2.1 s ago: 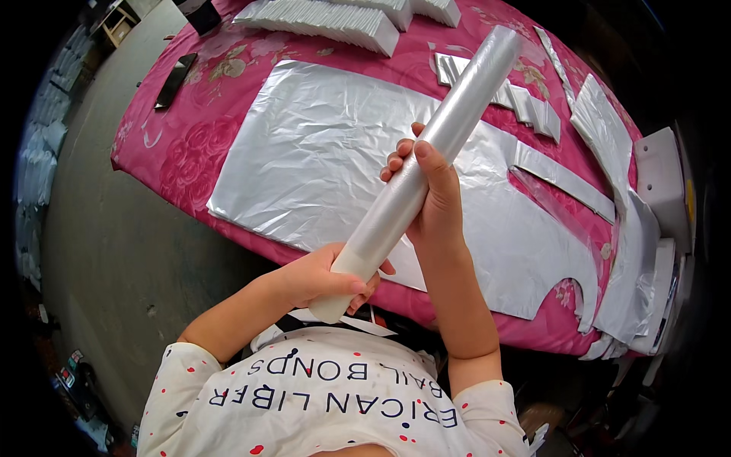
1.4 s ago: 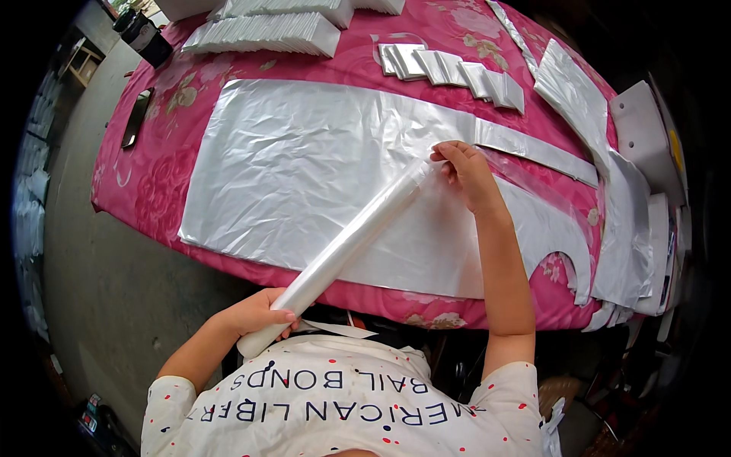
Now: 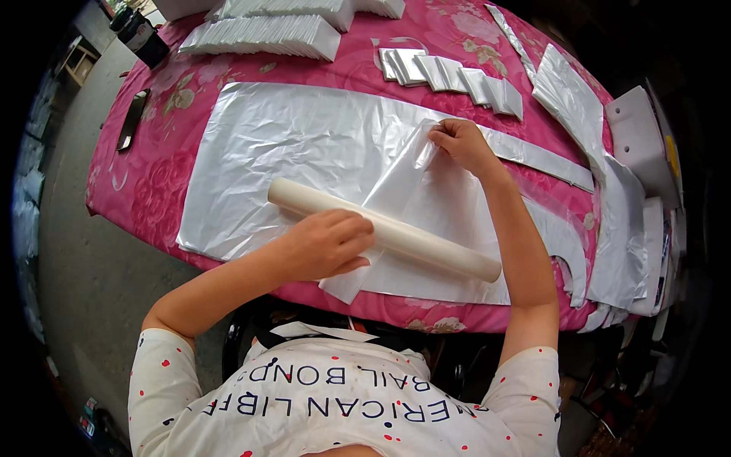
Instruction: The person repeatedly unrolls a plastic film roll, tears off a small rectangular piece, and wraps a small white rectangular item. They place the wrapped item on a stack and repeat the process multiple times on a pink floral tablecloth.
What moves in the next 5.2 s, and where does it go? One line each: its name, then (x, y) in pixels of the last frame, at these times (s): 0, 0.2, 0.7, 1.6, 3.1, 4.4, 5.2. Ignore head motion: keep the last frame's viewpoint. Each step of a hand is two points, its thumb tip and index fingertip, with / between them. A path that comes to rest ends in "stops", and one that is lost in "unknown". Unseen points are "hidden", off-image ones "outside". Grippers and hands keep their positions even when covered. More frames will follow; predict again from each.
white plastic tube: (385, 231) (387, 229) (408, 220) (413, 139) stops
translucent plastic sheet: (388, 200) (396, 196) (382, 211) (376, 224) (384, 200) (382, 199) (383, 183)
left hand: (361, 267)/(373, 240) (365, 316)/(382, 258) (373, 324)/(386, 272) (347, 312)/(374, 296) (367, 254)/(377, 205) (367, 205)/(355, 156) (330, 281)/(333, 266)
right hand: (431, 135)/(432, 141) (432, 130)/(431, 132) (425, 244)/(421, 210) (428, 158)/(419, 129) (393, 228)/(397, 193) (395, 204)/(400, 218) (346, 211)/(354, 169)

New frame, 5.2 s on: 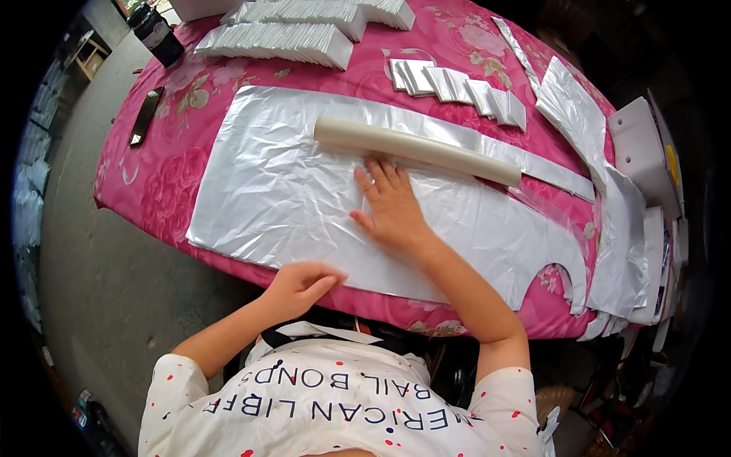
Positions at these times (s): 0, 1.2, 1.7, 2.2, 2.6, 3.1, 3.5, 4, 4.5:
translucent plastic sheet: (388, 189) (504, 113) hidden hidden hidden hidden hidden hidden hidden
bunch of folded plastic packets: (457, 88) (451, 91) (427, 84) (441, 119) (424, 221) (425, 229) (428, 218) (428, 210) (431, 218)
left hand: (335, 282)/(339, 268) (397, 76)/(379, 80) (425, 88)/(408, 77) (447, 168)/(393, 83) (420, 275)/(407, 174) (420, 253)/(428, 213) (403, 234)/(411, 205) (408, 257)/(407, 161) (413, 262)/(395, 176)
right hand: (352, 215)/(361, 175) (502, 112)/(513, 113) (430, 91)/(437, 91) (425, 168)/(432, 135) (402, 258)/(436, 189) (403, 249)/(427, 192) (414, 241)/(447, 178) (417, 242)/(446, 179) (426, 257)/(460, 187)

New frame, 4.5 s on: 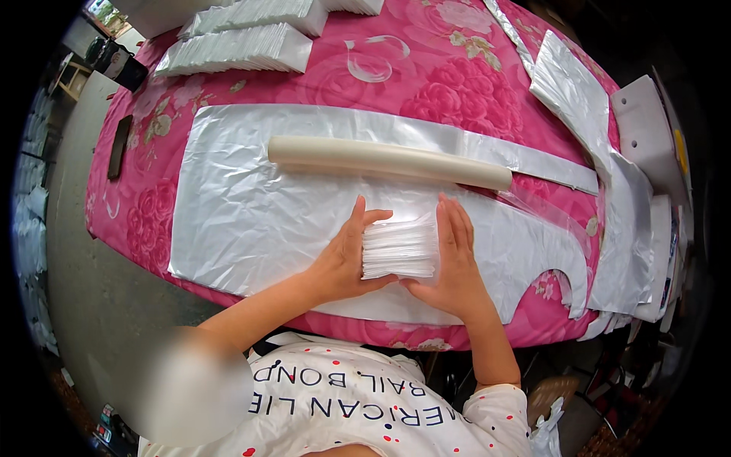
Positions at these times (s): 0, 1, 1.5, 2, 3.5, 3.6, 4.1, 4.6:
white plastic tube: (391, 159) (391, 159) (391, 159) (391, 159) (410, 222) (419, 235) (443, 258) (447, 267)
bunch of folded plastic packets: (399, 249) (398, 131) (341, 17) (332, 20) (343, 17) stops
translucent plastic sheet: (345, 208) (345, 208) (345, 208) (345, 208) (345, 208) (345, 208) (345, 208) (385, 212)
left hand: (393, 279)/(361, 197) (387, 171)/(375, 116) (353, 34)/(327, 26) (375, 40)/(325, 37) (416, 300)/(423, 245) (420, 301)/(429, 245) (440, 325)/(452, 279) (451, 322)/(464, 277)
right hand: (405, 276)/(438, 204) (422, 153)/(427, 75) (355, 30)/(365, 3) (341, 50)/(366, 17) (433, 295)/(449, 260) (433, 303)/(445, 267) (572, 273)/(578, 262) (490, 291)/(501, 293)

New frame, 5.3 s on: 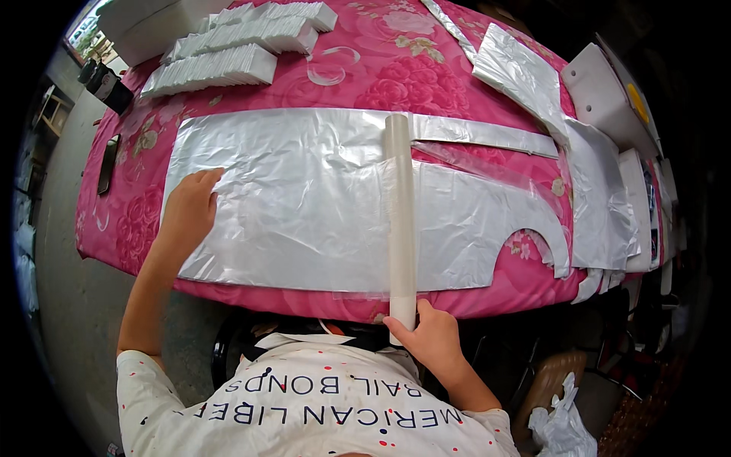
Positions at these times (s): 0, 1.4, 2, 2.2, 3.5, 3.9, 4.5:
white plastic tube: (402, 228) (402, 235) (402, 235) (398, 236) (187, 219) (188, 221) (305, 201)
translucent plastic sheet: (331, 200) (336, 193) (303, 190) (294, 191) (223, 189) (232, 169) (334, 150)
left hand: (217, 203)/(226, 176) (382, 246)/(386, 206) (392, 249)/(387, 203) (371, 256)/(377, 211) (204, 303)/(169, 275) (170, 311)/(219, 280) (282, 264)/(290, 249)
right hand: (387, 321)/(415, 313) (541, 120)/(535, 105) (266, 211)/(263, 176) (383, 241)/(379, 203) (161, 215)/(156, 185) (168, 181)/(178, 173) (272, 206)/(286, 192)

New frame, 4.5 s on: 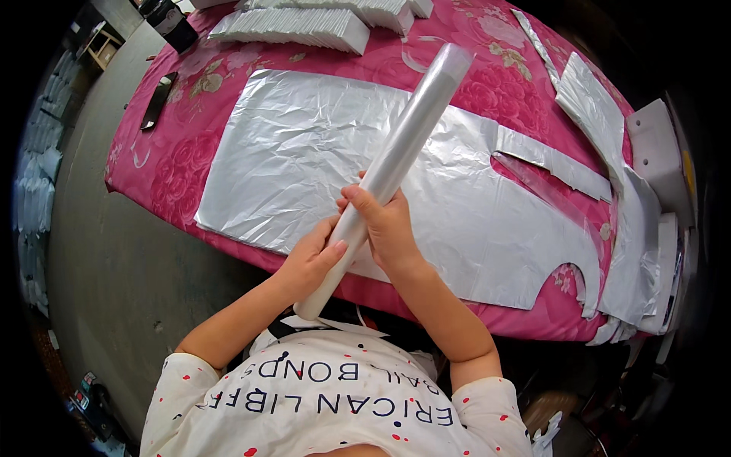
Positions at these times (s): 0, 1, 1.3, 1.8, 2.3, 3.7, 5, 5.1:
white plastic tube: (383, 185) (342, 258) (326, 277) (376, 252) (403, 219) (437, 129) (430, 132) (430, 132)
translucent plastic sheet: (405, 137) (367, 233) (457, 191) (426, 197) (420, 187) (405, 211) (416, 184) (416, 184)
left hand: (348, 247)/(354, 231) (313, 310)/(315, 289) (277, 317)/(289, 306) (334, 266)/(349, 235) (387, 316)/(408, 258) (362, 310)/(396, 282) (401, 250)/(411, 203) (401, 249)/(410, 202)
right hand: (354, 185)/(363, 172) (432, 167)/(435, 177) (519, 145)/(517, 152) (476, 136)/(476, 141) (464, 119)/(469, 112) (447, 145)/(447, 119) (422, 211)/(434, 192) (423, 211)/(437, 185)

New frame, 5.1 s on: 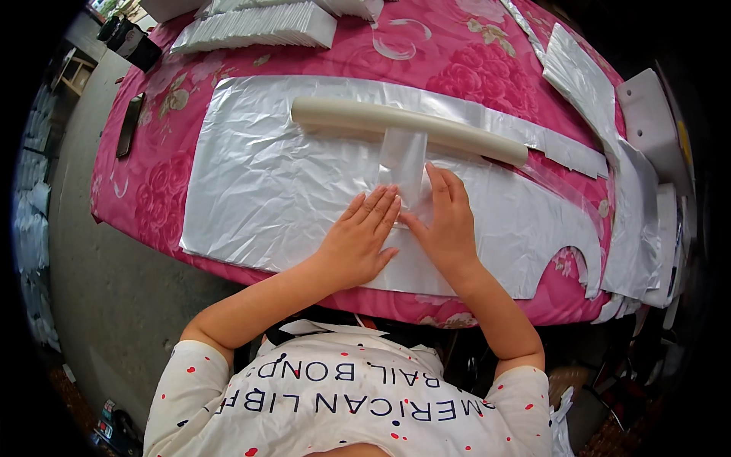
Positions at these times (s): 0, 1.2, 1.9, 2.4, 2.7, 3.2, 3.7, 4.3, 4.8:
white plastic tube: (411, 125) (411, 125) (411, 125) (411, 125) (411, 125) (411, 125) (415, 133) (468, 223) (477, 236)
translucent plastic sheet: (401, 183) (396, 193) (403, 201) (376, 193) (397, 130) (424, 45) (437, 53) stops
translucent plastic sheet: (348, 183) (348, 183) (348, 183) (348, 183) (348, 183) (348, 183) (348, 183) (348, 183) (506, 226)
left hand: (392, 250)/(397, 201) (378, 209)/(365, 164) (413, 235)/(402, 175) (331, 303)/(339, 304) (305, 299)/(312, 300) (317, 283)/(325, 257) (356, 273)/(365, 240) (457, 292)/(471, 236) (464, 306)/(478, 257)
right hand: (411, 209)/(424, 180) (414, 201)/(415, 211) (413, 212)/(425, 207) (339, 213)/(347, 170) (287, 312)/(271, 275) (439, 55)/(439, 57) (467, 170)/(473, 140) (559, 239)/(567, 220) (585, 253)/(590, 254)

